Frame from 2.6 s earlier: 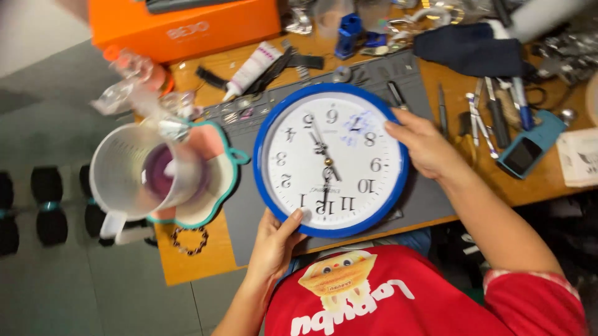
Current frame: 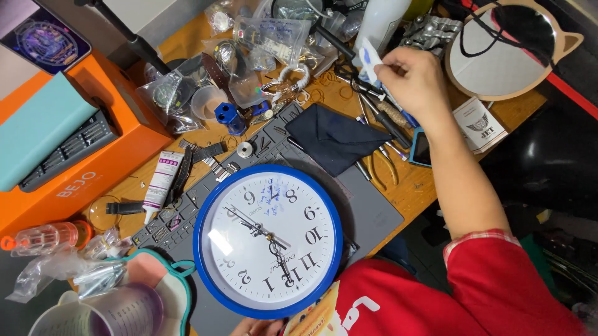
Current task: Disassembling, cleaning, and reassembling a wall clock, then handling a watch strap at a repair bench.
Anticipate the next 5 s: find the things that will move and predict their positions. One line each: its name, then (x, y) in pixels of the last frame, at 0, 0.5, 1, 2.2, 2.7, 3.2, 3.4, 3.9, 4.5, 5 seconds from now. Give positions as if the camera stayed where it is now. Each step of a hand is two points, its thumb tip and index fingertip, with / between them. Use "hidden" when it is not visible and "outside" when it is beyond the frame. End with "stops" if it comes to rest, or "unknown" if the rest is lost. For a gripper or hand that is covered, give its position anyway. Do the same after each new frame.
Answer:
ink-stained white wipe: (369, 61) (295, 259) (270, 257) (588, 109) outside (245, 318) (268, 286) (312, 256) (318, 190) (252, 265)
white plastic bottle: (383, 21) (383, 21) hidden (439, 73) (276, 254) (246, 263) (244, 262) (280, 255) (241, 273) (228, 263)
small white bottle cap: hidden hidden hidden hidden (306, 213) (277, 221) (268, 224) (308, 237) (340, 193) (338, 221)
right hand: (379, 68)/(379, 72) (328, 218)/(327, 219) (287, 213)/(291, 170) (585, 112)/(544, 115) (304, 228)/(332, 202) (249, 253)/(307, 220) (268, 266)/(275, 214) (307, 254)/(323, 225) (348, 197)/(345, 187) (287, 207)/(272, 182)

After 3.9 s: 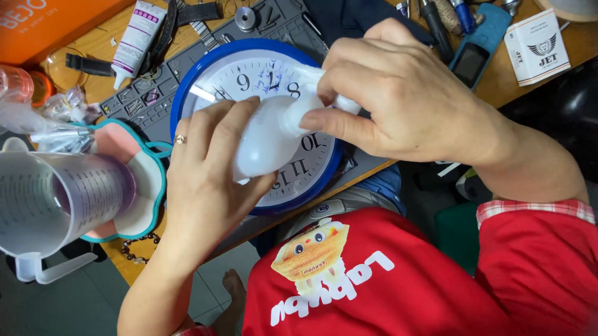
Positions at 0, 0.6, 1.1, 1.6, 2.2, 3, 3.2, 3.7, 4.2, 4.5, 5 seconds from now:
ink-stained white wipe: (318, 82) (342, 59) (285, 35) (238, 71) (251, 67) (264, 48) (259, 72) (260, 93) (273, 94) stops
white plastic bottle: (266, 137) (215, 143) (199, 131) (193, 138) (150, 156) (183, 129) (122, 148) (118, 141) (151, 134) (285, 94) (306, 117)
small white bottle cap: (306, 112) (351, 90) (343, 117) (343, 117) (343, 117) (343, 117) (344, 114) (346, 108) (348, 103) (415, 52) (369, 122)
left hand: (266, 162)/(250, 100) (235, 183)/(188, 112) (220, 165)/(175, 101) (219, 166)/(170, 107) (173, 118)/(162, 80) (213, 151)/(130, 108) (166, 164)/(64, 138) (171, 162)/(57, 140) (199, 158)/(93, 111) (281, 125)/(264, 60) (305, 144)/(295, 81)
right hand: (302, 127)/(329, 98) (360, 95)/(360, 80) (286, 65)/(271, 13) (239, 91)/(223, 69) (248, 94)/(238, 67) (275, 62)/(265, 55) (272, 76)/(250, 66) (268, 107)/(250, 97) (355, 107)/(341, 90) (397, 76)/(398, 40) (342, 119)/(381, 86)

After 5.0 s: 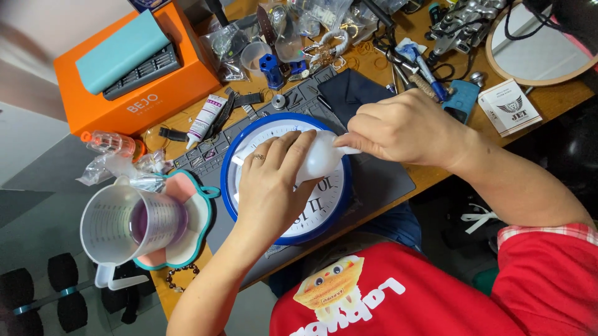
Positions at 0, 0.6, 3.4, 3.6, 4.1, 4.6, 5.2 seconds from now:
ink-stained white wipe: (299, 149) (299, 149) (299, 149) (290, 142) (306, 145) (303, 132) (295, 118)
white plastic bottle: (318, 156) (313, 161) hidden hidden (423, 22) stops
small white bottle cap: (348, 147) (331, 149) hidden hidden hidden hidden hidden
left hand: (318, 176)/(309, 132) (312, 183)/(297, 139) (198, 269)/(179, 239) (236, 182)/(226, 165) (297, 191)/(263, 160) (294, 185)/(261, 158) (293, 183)/(261, 157)
right hand: (337, 152)/(362, 132) (341, 157)/(326, 138) (310, 112)/(300, 114) (295, 149)/(285, 145) (317, 154)/(298, 150) (320, 136)/(290, 132) (304, 123)/(286, 122)

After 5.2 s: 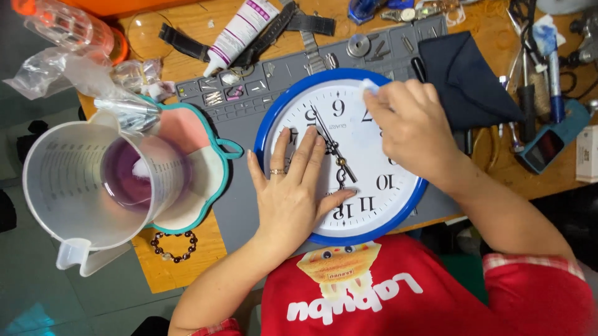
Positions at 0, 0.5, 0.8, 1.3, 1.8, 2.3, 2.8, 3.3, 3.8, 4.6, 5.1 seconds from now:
ink-stained white wipe: (369, 88) (381, 119) (378, 129) (366, 132) (366, 93) (374, 133) (344, 106) (343, 151) (521, 50) (487, 45) (487, 45)
blue marker pen: (555, 84) (555, 84) (555, 84) (555, 84) (555, 84) (555, 84) (555, 84) (555, 84) hidden hidden (454, 255)
left hand: (357, 190)/(321, 140) (356, 192)/(323, 141) (358, 192)/(323, 141) (359, 191)/(324, 141) (358, 188)/(324, 137) (363, 194)/(333, 139) (358, 198)/(334, 141) (361, 198)/(337, 140) (360, 198)/(336, 143) (334, 190)/(317, 148) (367, 291)/(352, 261)
right hand: (389, 107)/(365, 95) (407, 130)/(376, 123) (405, 139)/(372, 131) (382, 142)/(361, 135) (385, 106)/(361, 94) (399, 149)/(376, 136) (373, 112)/(355, 104) (376, 166)/(352, 166) (541, 70)/(548, 49) (556, 58)/(572, 46) (413, 288)/(387, 269)

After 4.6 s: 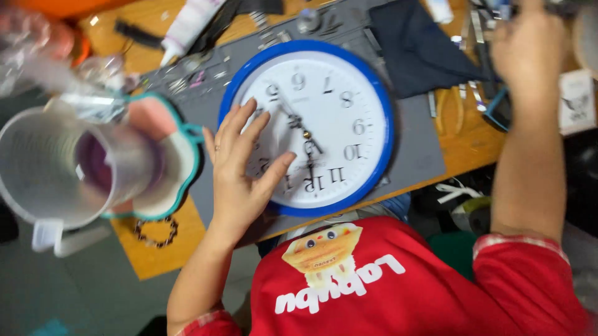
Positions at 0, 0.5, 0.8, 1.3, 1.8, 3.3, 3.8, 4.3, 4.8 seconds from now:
blue marker pen: hidden (418, 216) (401, 204) (461, 69) (303, 81) (320, 110) (322, 104) (318, 109) (324, 101)
blue marker cap: hidden (319, 228) (323, 245) (221, 289) hidden hidden hidden hidden hidden
left hand: (288, 159)/(266, 121) (323, 248)/(307, 222) (326, 249)/(314, 254) (224, 297)/(244, 288) (216, 227)/(217, 236) (211, 138)/(219, 135) stops
right hand: (505, 23)/(517, 9) (364, 240)/(343, 228) (330, 247)/(325, 238) (405, 99)/(400, 95) (234, 108)/(255, 128) (231, 134)/(264, 146) (235, 127)/(266, 139) (228, 133)/(259, 144) (232, 127)/(265, 139)

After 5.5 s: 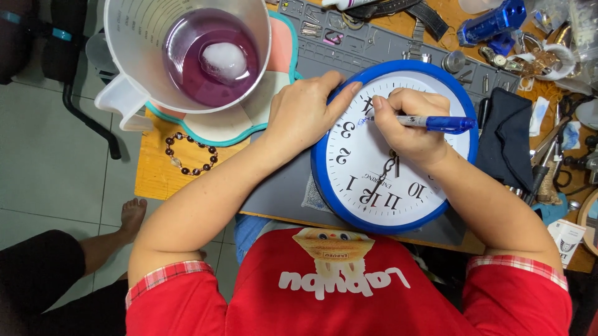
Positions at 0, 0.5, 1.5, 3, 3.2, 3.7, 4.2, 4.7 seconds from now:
blue marker pen: (423, 122) (424, 120) (428, 112) hidden hidden (504, 112) (430, 131) (429, 138)
left hand: (356, 87)/(343, 87) (356, 87)/(343, 87) (356, 87)/(343, 87) (249, 261)/(234, 235) (272, 238)/(250, 221) (367, 133)/(368, 121) (363, 90)/(347, 89) (361, 93)/(346, 90)
right hand: (374, 91)/(391, 124) (376, 89)/(393, 122) (379, 81)/(397, 115) (564, 124)/(535, 123) (544, 138)/(521, 144) (447, 102)/(444, 129) (381, 106)/(394, 131) (378, 112)/(394, 139)

